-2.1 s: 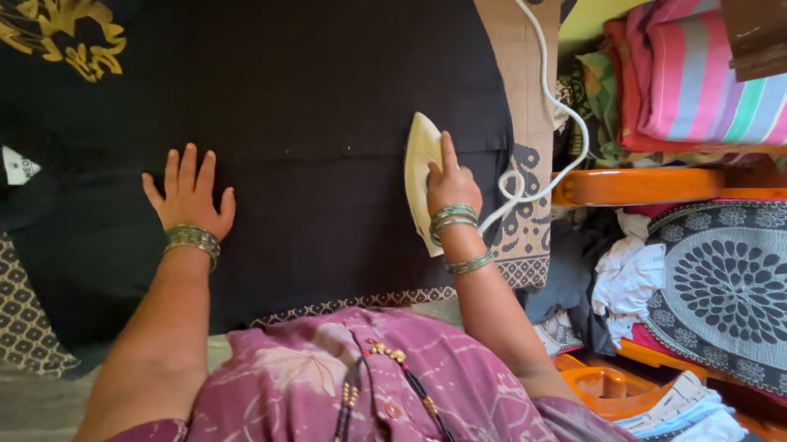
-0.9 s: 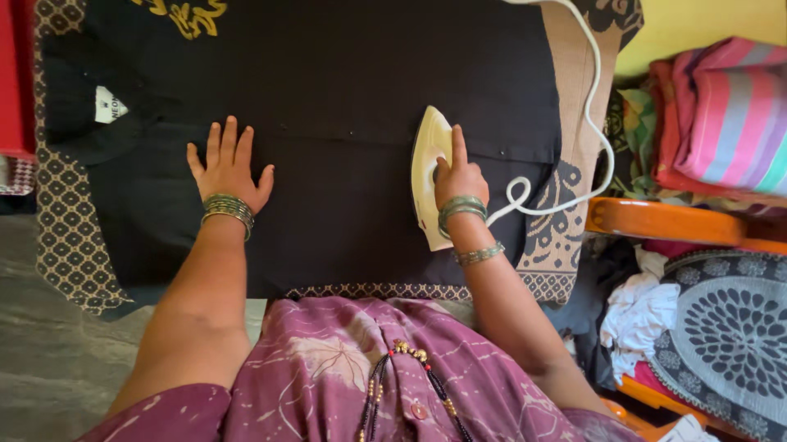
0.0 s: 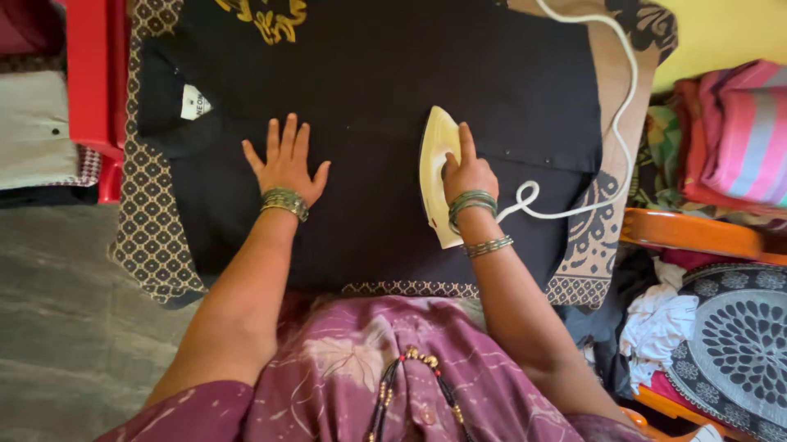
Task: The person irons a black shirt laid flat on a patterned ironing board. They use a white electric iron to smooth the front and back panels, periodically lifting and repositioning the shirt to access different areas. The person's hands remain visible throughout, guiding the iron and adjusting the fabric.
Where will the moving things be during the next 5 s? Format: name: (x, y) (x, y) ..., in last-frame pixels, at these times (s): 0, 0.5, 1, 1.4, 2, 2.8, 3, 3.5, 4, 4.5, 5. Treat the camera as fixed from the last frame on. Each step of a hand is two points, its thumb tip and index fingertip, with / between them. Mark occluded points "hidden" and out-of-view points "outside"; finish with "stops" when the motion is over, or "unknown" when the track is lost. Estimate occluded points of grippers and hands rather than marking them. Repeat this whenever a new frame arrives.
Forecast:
white electric iron: (441, 177) (438, 193) (403, 193) (411, 182) (348, 169) (319, 163) (316, 165) (410, 208) (419, 212) (576, 235) (589, 232)
left hand: (326, 165)/(303, 124) (314, 163)/(289, 123) (308, 162)/(286, 123) (298, 159)/(284, 122) (283, 155)/(272, 122) (270, 149)/(262, 120) (266, 145)/(261, 118) (276, 149)/(271, 120) (315, 157)/(304, 126) (328, 173)/(309, 129) (330, 179)/(304, 133)
right hand: (450, 158)/(467, 126) (448, 178)/(471, 145) (406, 176)/(422, 137) (411, 161)/(427, 125) (342, 154)/(352, 109) (307, 152)/(303, 108) (308, 155)/(306, 114) (416, 202)/(421, 168) (424, 209)/(430, 175) (594, 214)/(621, 194) (606, 215)/(630, 194)

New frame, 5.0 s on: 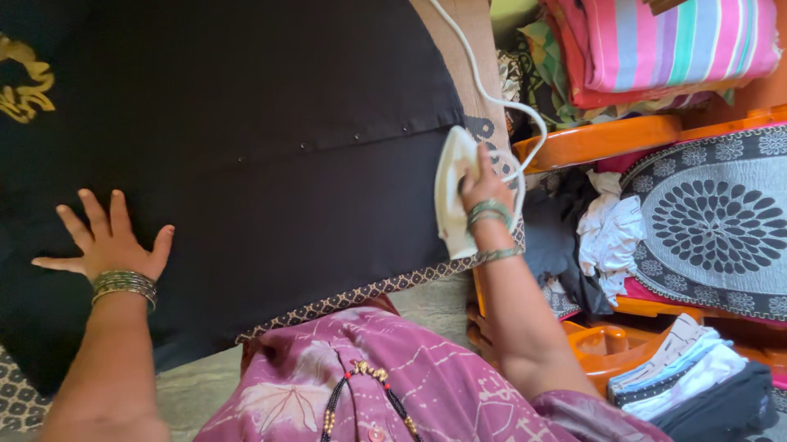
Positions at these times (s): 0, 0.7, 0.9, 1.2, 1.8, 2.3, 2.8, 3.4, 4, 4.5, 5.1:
white electric iron: (460, 193) (464, 193) (431, 224) (398, 223) (294, 249) (204, 268) (85, 268) (63, 306) outside (34, 315) (148, 332)
left hand: (167, 232)/(110, 193) (162, 235)/(97, 197) (155, 231)/(93, 192) (154, 233)/(93, 195) (150, 245)/(95, 210) (66, 310)/(12, 285) (47, 327)/outside (15, 341)/outside (40, 354)/outside outside (27, 306)/(28, 290)
right hand: (469, 171)/(484, 143) (471, 165)/(488, 140) (435, 213)/(443, 179) (399, 213)/(401, 177) (290, 252)/(274, 215) (203, 276)/(176, 246) (72, 269)/(36, 233) (56, 320)/(14, 296) outside (23, 332)/outside (148, 359)/(108, 354)

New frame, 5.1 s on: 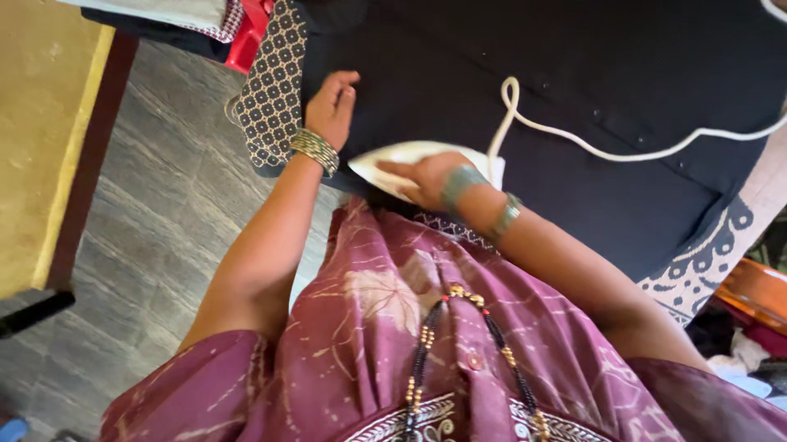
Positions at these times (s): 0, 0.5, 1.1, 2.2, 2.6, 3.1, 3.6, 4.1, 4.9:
white electric iron: (418, 172) (446, 191) (533, 204) outside outside outside outside (585, 17) (704, 68)
left hand: (348, 92)/(351, 81) (359, 116)/(359, 96) (373, 124)/(366, 91) (434, 7)/outside (434, 4)/outside (435, 2)/outside (436, 5)/outside (439, 2)/outside (538, 29)/outside
right hand: (404, 192)/(380, 166) (426, 204)/(409, 171) (531, 198)/(546, 157) outside outside outside outside (592, 7)/outside (724, 54)/(761, 17)

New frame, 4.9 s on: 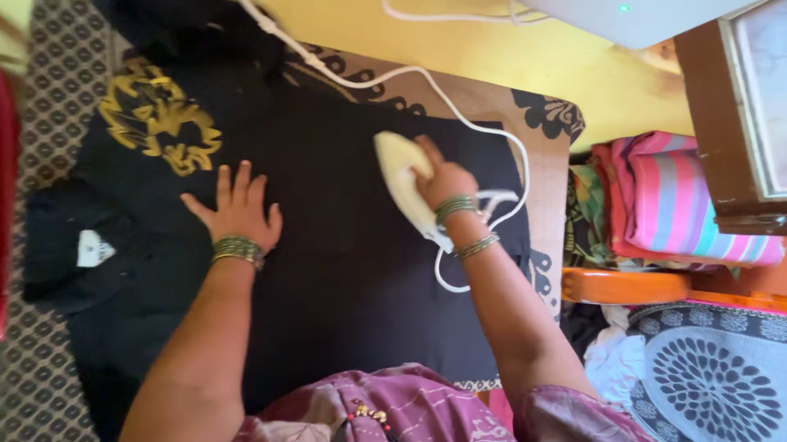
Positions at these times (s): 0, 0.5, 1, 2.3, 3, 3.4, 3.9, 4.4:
white electric iron: (412, 184) (448, 197) (495, 200) (426, 169) (334, 138) (302, 115) (248, 123) (198, 122)
right hand: (415, 173)/(424, 139) (451, 193)/(455, 163) (501, 199)/(504, 172) (427, 164)/(431, 133) (328, 133)/(328, 103) (291, 110)/(296, 82) (239, 118)/(235, 87) (182, 121)/(175, 91)

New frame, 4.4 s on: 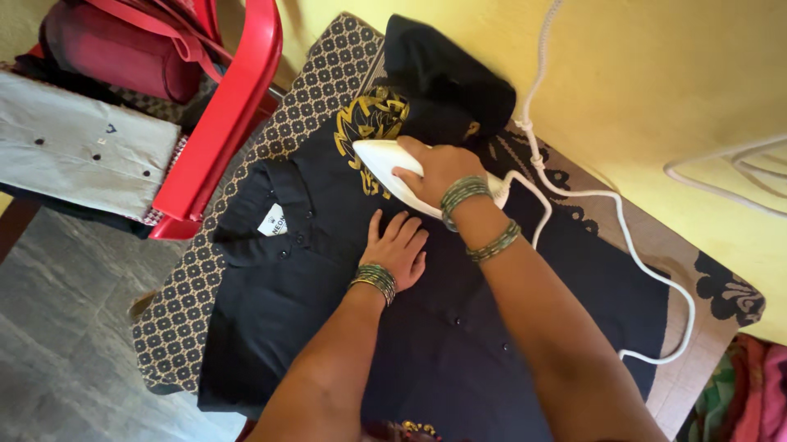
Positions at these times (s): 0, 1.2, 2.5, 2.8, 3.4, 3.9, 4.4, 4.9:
white electric iron: (408, 173) (552, 297) (695, 369) (650, 387) (662, 393) outside outside outside
left hand: (421, 256)/(423, 233) (431, 261)/(435, 241) (426, 261)/(424, 243) (425, 261)/(422, 244) (424, 269)/(428, 239) (436, 308)/(439, 284) (426, 360)/(440, 323) (426, 360)/(439, 323)
right hand: (398, 168)/(405, 137) (551, 294)/(570, 265) (711, 351)/(743, 341) (663, 383)/(688, 363) (665, 388)/(694, 364) outside/(508, 423) outside outside

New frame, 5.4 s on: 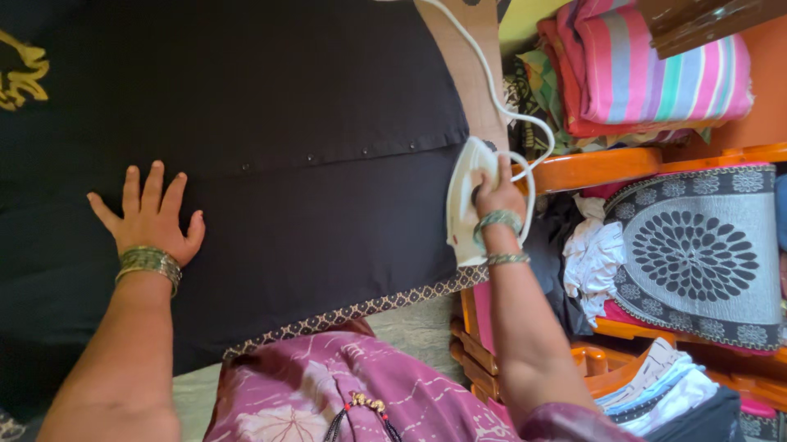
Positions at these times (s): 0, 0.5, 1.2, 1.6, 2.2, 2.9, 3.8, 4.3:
white electric iron: (471, 200) (416, 218) (323, 216) (233, 221) (153, 244) (67, 234) (50, 279) (156, 301)
left hand: (198, 216)/(180, 178) (177, 245)/(157, 217) (101, 286)/(63, 257) (96, 292)/(55, 266) (56, 297)/(11, 277) (46, 304)/(2, 282) outside (37, 294)/(35, 271)
right hand: (484, 173)/(504, 153) (420, 201)/(432, 173) (315, 202)/(314, 169) (222, 213)/(219, 177) (142, 247)/(121, 210) (50, 227)/(27, 188) (36, 289)/outside (145, 330)/(110, 315)

